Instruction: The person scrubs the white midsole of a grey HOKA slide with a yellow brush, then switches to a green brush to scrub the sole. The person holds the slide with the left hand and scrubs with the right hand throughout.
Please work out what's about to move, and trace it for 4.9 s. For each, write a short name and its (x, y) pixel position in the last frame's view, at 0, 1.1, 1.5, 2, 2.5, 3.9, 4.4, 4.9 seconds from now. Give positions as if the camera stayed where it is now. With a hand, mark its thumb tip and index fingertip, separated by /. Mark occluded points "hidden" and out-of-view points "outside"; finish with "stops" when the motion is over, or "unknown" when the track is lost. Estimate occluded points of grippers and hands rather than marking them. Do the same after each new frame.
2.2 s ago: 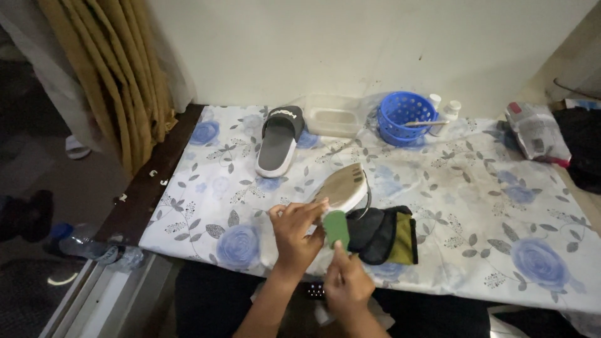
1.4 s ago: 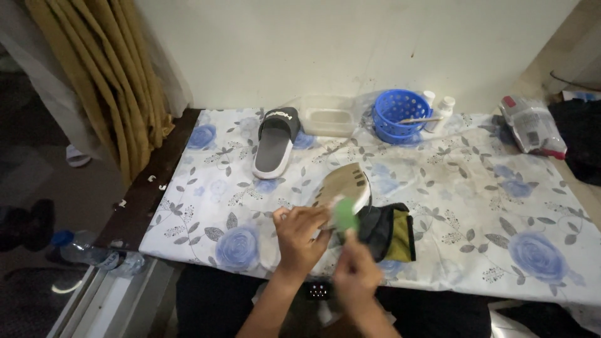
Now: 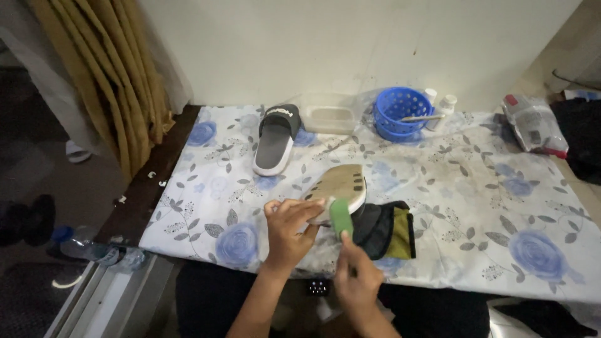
grey slide with white midsole and tan sole: (337, 190) (338, 188) (337, 187) (339, 191) (341, 183) (320, 199) (321, 191) (329, 180)
green scrub brush: (341, 220) (348, 211) (352, 204) (381, 189) (342, 220) (376, 204) (361, 206) (356, 214)
left hand: (319, 214)/(327, 207) (320, 213)/(328, 206) (319, 214)/(327, 209) (321, 216)/(330, 209) (342, 205)/(332, 191) (301, 220)/(300, 219) (304, 222)/(310, 213) (322, 208)/(318, 199)
right hand: (344, 250)/(345, 239) (350, 241)/(352, 228) (353, 235)/(354, 231) (382, 214)/(385, 200) (345, 240)/(357, 225) (382, 223)/(380, 211) (365, 225)/(369, 210) (360, 237)/(362, 220)

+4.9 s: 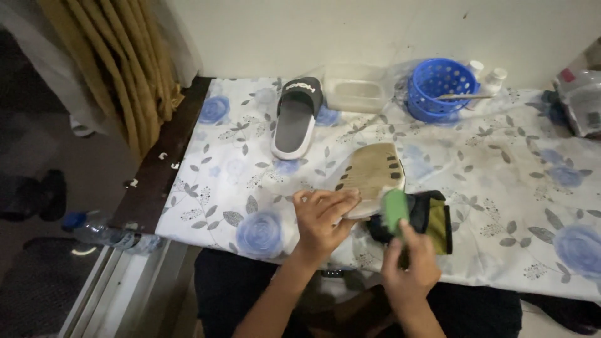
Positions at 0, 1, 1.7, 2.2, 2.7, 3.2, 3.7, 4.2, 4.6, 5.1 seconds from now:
grey slide with white midsole and tan sole: (370, 177) (362, 173) (361, 178) (361, 179) stops
green scrub brush: (396, 214) (364, 222) (359, 229) (370, 221) (387, 210) (354, 233) (375, 217) (375, 217) (355, 229) (383, 207)
left hand: (360, 208)/(357, 199) (346, 208)/(347, 195) (344, 213)/(344, 204) (352, 219)/(342, 207) (345, 217)/(341, 208) (342, 219)/(340, 210) (343, 216)/(341, 208) (343, 219)/(339, 210) (344, 230)/(341, 210) (348, 221)/(344, 214)
right hand: (400, 239)/(404, 222) (371, 245)/(365, 234) (366, 250)/(365, 256) (374, 242)/(380, 253) (387, 230)/(385, 237) (363, 261)/(358, 244) (379, 242)/(379, 228) (373, 241)/(368, 248) (356, 256)/(356, 243) (375, 239)/(374, 236)

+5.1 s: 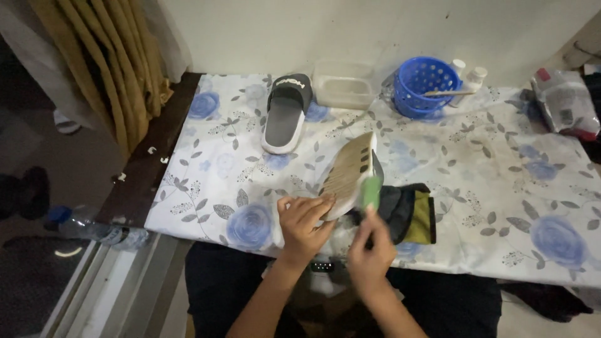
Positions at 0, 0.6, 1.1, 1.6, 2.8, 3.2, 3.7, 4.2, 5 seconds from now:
green scrub brush: (370, 197) (339, 222) (367, 194) (362, 201) (441, 156) (404, 177) (346, 215) (368, 187) (379, 194)
left hand: (337, 210)/(333, 203) (339, 218)/(333, 207) (342, 214)/(336, 201) (341, 214)/(335, 201) (328, 205)/(336, 202) (326, 205)/(335, 199) (334, 212)/(327, 198) (331, 209)/(326, 199) (343, 214)/(337, 208)
right hand: (362, 228)/(361, 225) (339, 249)/(341, 233) (362, 223)/(366, 208) (356, 232)/(360, 213) (435, 179)/(440, 164) (407, 209)/(411, 178) (352, 241)/(352, 221) (364, 215)/(370, 197) (373, 226)/(381, 207)

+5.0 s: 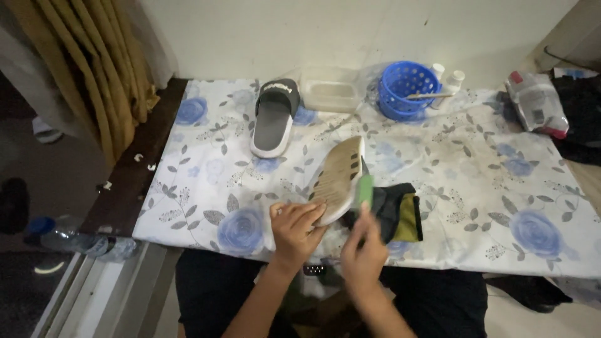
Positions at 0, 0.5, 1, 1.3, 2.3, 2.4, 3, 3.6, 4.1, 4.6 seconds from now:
green scrub brush: (364, 193) (344, 206) (368, 180) (367, 178) (342, 197) (357, 179) (330, 205) (342, 201) (357, 183) (355, 187)
left hand: (331, 214)/(324, 209) (330, 221)/(325, 210) (328, 214)/(328, 207) (328, 215)/(326, 209) (330, 219)/(322, 207) (325, 211)/(321, 205) (324, 217)/(316, 211) (323, 212)/(323, 207) (317, 211)/(321, 208) (329, 219)/(321, 208)
right hand: (360, 225)/(367, 205) (344, 240)/(347, 223) (363, 206)/(367, 188) (362, 208)/(368, 189) (342, 226)/(345, 214) (356, 210)/(358, 192) (334, 237)/(336, 249) (344, 230)/(339, 233) (355, 214)/(354, 203) (357, 217)/(359, 205)

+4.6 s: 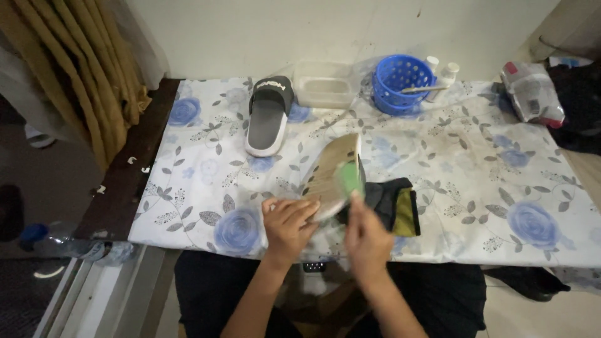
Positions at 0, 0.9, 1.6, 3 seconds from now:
green scrub brush: (351, 182) (339, 197) (317, 212) (330, 199)
left hand: (326, 215)/(317, 205) (319, 207)/(318, 204) (315, 207)/(304, 218) (323, 212)/(315, 204)
right hand: (354, 213)/(355, 201) (338, 222)/(338, 219) (325, 236)/(320, 222) (340, 224)/(336, 210)

